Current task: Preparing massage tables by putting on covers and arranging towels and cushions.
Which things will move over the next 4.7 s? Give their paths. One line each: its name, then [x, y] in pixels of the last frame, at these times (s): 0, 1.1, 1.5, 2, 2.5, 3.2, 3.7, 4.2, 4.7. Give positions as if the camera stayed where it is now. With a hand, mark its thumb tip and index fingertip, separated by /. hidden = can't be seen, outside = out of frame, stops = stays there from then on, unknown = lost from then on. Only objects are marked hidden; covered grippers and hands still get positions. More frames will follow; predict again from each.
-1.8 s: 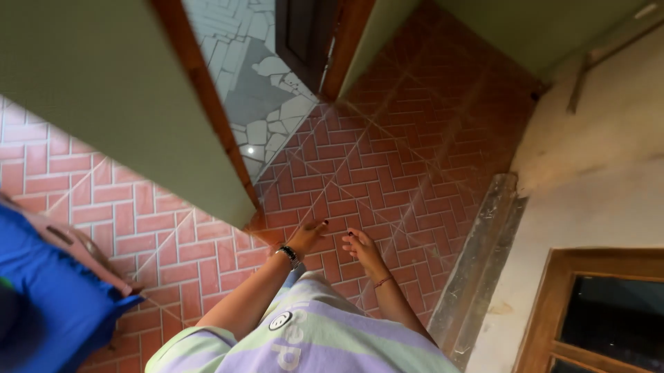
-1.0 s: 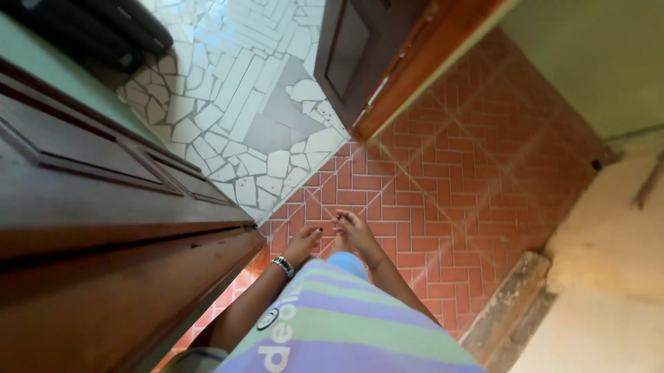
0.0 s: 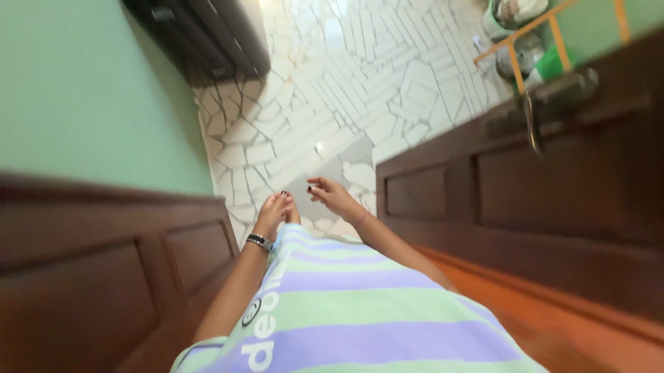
left hand: [283, 195]/[287, 195] [225, 5]/[230, 13] outside outside outside outside outside outside outside
right hand: [312, 190]/[307, 183] outside outside outside outside outside outside outside outside

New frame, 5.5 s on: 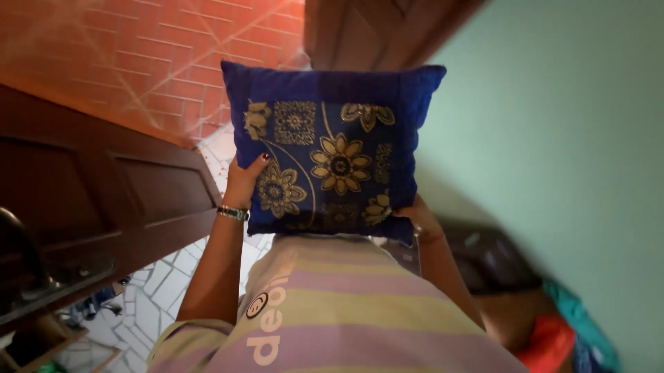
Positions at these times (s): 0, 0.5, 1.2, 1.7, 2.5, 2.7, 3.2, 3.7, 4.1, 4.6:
blue cushion with gold flowers and tan back: [327, 152] [313, 132] [375, 70] [320, 31] outside outside outside outside outside outside
left hand: [266, 156]/[262, 145] [246, 132]/[247, 126] [311, 19]/[295, 16] [246, 5]/outside outside outside outside outside outside outside
right hand: [395, 213]/[390, 184] [380, 172]/[378, 154] [443, 88]/[443, 76] [401, 38]/[405, 17] outside outside outside outside outside outside

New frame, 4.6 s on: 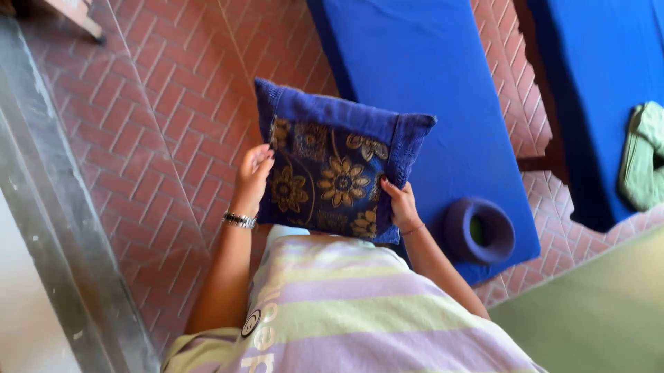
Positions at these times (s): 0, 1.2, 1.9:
blue cushion with gold flowers and tan back: [332, 166] [385, 43] [405, 57]
left hand: [270, 160]/[268, 148] [336, 40]/[345, 46] [370, 27]/[375, 39]
right hand: [383, 181]/[382, 177] [405, 84]/[416, 49] [451, 107]/[465, 73]

